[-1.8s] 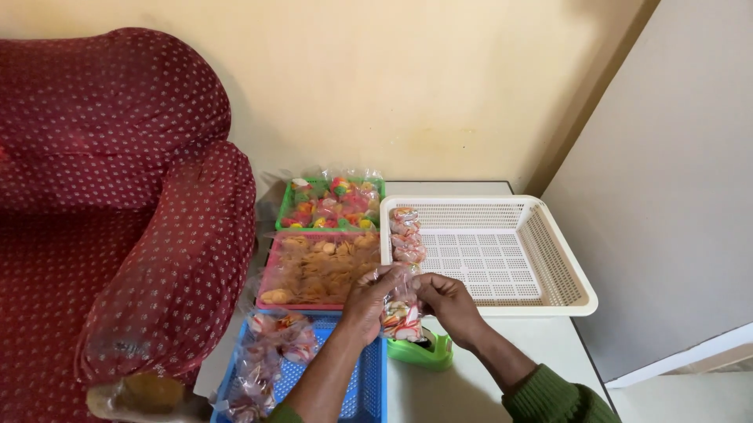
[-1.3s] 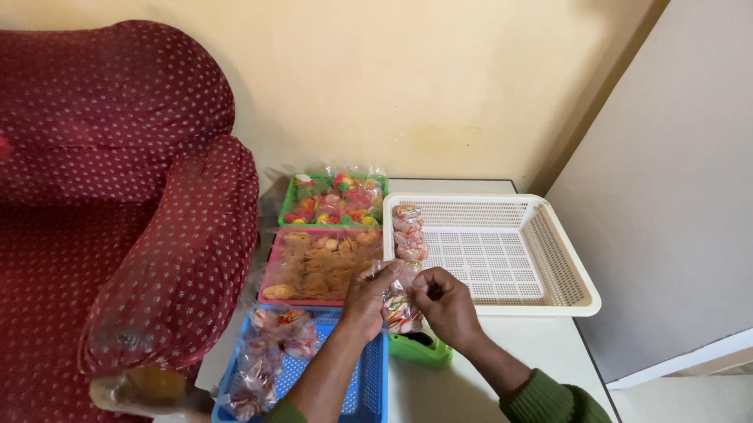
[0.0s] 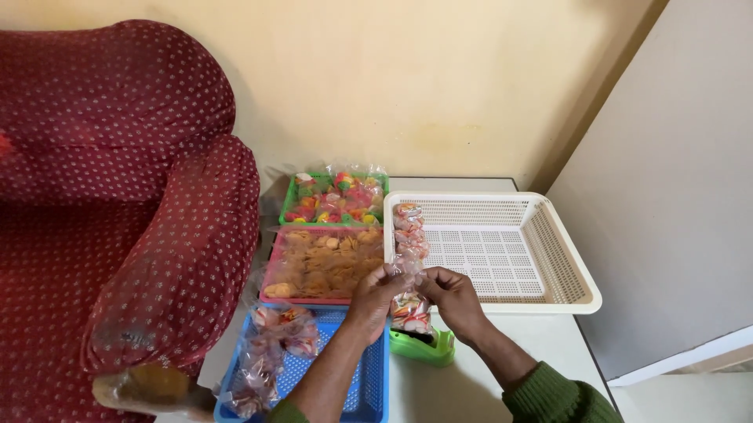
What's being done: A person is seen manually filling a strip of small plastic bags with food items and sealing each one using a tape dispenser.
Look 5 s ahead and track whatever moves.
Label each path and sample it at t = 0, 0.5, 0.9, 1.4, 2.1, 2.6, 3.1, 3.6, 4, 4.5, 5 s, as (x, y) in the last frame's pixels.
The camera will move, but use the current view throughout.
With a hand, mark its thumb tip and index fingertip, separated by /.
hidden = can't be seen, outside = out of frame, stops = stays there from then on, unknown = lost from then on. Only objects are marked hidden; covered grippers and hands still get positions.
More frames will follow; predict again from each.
small clear bag of red-and-white snacks: (409, 305) (412, 313) (419, 309) (420, 309) (422, 316) (422, 312) (422, 312) (420, 313) (418, 313) (417, 311) (415, 308)
left hand: (419, 274)/(408, 274) (423, 285)/(420, 281) (421, 285)/(416, 280) (419, 288)/(419, 281) (425, 279)/(425, 285) (417, 282)/(421, 280) (415, 282)/(417, 283) (413, 283)/(413, 278) (410, 289)/(412, 285) (413, 288)/(407, 277) (415, 286)/(407, 276)
right hand: (413, 279)/(413, 285) (416, 279)/(412, 275) (431, 268)/(428, 268) (432, 268)/(430, 266) (421, 273)/(419, 267) (436, 261)/(423, 274) (418, 278)/(416, 278) (425, 284)/(420, 280) (427, 283)/(417, 285) (417, 289)/(417, 277) (416, 292)/(415, 289)

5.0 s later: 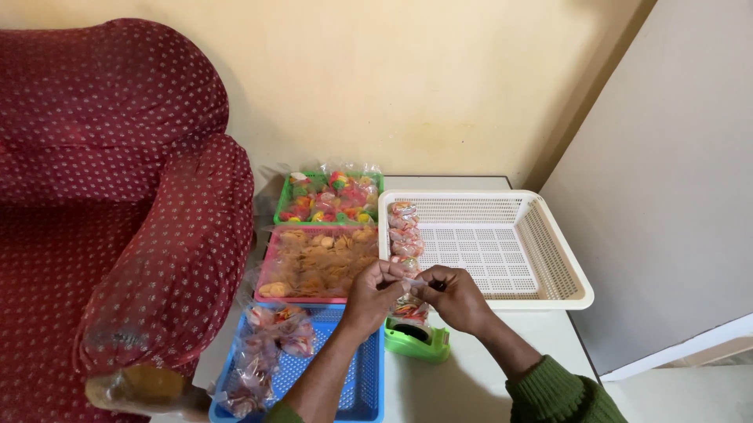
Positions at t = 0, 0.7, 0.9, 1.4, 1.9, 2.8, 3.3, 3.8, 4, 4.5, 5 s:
small clear bag of red-and-white snacks: (409, 305) (409, 305) (410, 307) (408, 305) (406, 301) (408, 294) (408, 293) (407, 281) (407, 280) (409, 283) (414, 296)
left hand: (410, 284)/(402, 274) (410, 291)/(416, 282) (412, 287)/(418, 276) (406, 287)/(417, 275) (399, 283)/(407, 282) (408, 279)/(409, 274) (411, 280)/(412, 263) (403, 280)/(403, 252) (408, 279)/(403, 257) (406, 287)/(403, 269) (409, 300)/(411, 280)
right hand: (411, 289)/(410, 287) (418, 285)/(415, 282) (422, 286)/(416, 281) (421, 288)/(417, 292) (417, 291)/(414, 290) (419, 280)/(421, 292) (413, 275)/(410, 275) (415, 279)/(415, 279) (417, 279)/(416, 281) (441, 296)/(442, 302) (445, 326)/(438, 326)

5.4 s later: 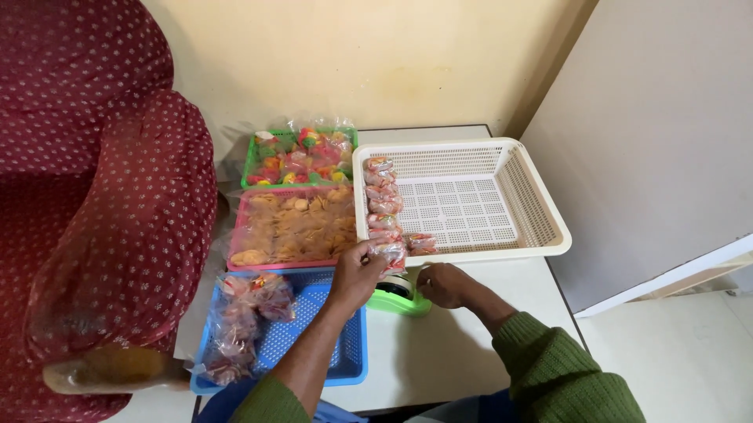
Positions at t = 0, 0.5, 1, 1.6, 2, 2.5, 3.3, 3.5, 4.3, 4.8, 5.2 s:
right hand: (422, 289)/(417, 287) (428, 290)/(432, 296) (431, 286)/(431, 293) (425, 284)/(417, 284) (424, 286)/(427, 291) (425, 287)/(418, 288) (422, 290)/(421, 291) (423, 292)/(426, 297) (431, 300)/(428, 298) (433, 301)/(431, 289) (432, 301)/(430, 291)

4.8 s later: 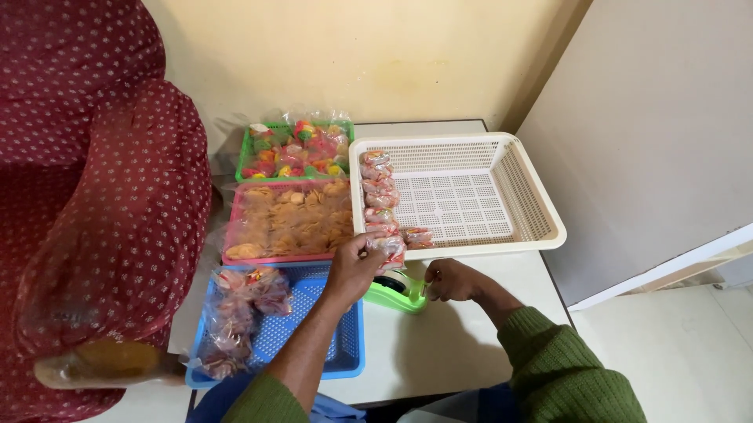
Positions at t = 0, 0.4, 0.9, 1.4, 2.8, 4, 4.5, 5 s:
right hand: (430, 295)/(427, 282) (428, 295)/(427, 284) (425, 288)/(427, 282) (426, 295)/(426, 284) (395, 254)/(406, 228) (396, 247)/(404, 239) (389, 245)/(391, 252) (400, 260)/(399, 249)

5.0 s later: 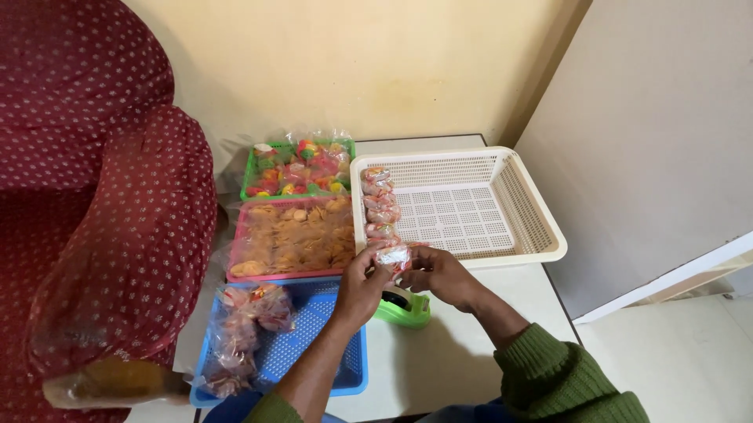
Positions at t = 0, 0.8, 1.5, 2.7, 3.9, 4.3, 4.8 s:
small clear bag of red-and-white snacks: (393, 258) (398, 256) (410, 242) (412, 228) (406, 236) stops
left hand: (390, 265)/(389, 241) (393, 267)/(391, 241) (402, 251)/(395, 234) (416, 237)/(406, 228) (406, 238)/(400, 230) (403, 239)/(402, 230) (358, 239)/(355, 229)
right hand: (400, 275)/(399, 265) (401, 266)/(400, 258) (409, 257)/(408, 237) (421, 232)/(418, 224) (417, 241)/(411, 233) (418, 237)/(418, 226) (390, 242)/(384, 233)

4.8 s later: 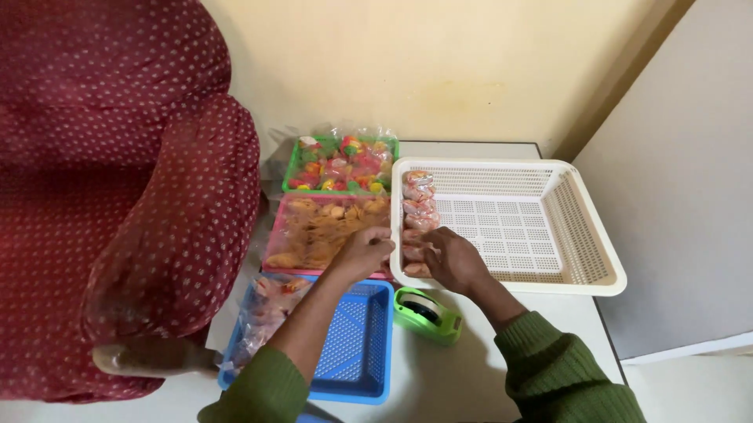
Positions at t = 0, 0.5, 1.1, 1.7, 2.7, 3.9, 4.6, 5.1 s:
small clear bag of red-and-white snacks: (292, 294) (292, 294) (300, 305) (314, 310) (331, 333) (392, 287) (411, 279) (422, 272)
left hand: (394, 246)/(392, 234) (303, 284)/(310, 274) (291, 311)/(293, 295) (303, 314)/(307, 293) (295, 307)/(301, 299) (387, 284)/(387, 266) (400, 253)/(408, 256) (422, 246)/(421, 244)
right hand: (427, 251)/(422, 241) (358, 298)/(352, 288) (314, 325)/(306, 314) (332, 317)/(327, 311) (331, 310)/(327, 305) (402, 262)/(396, 261) (412, 277)/(412, 267) (434, 248)/(428, 257)

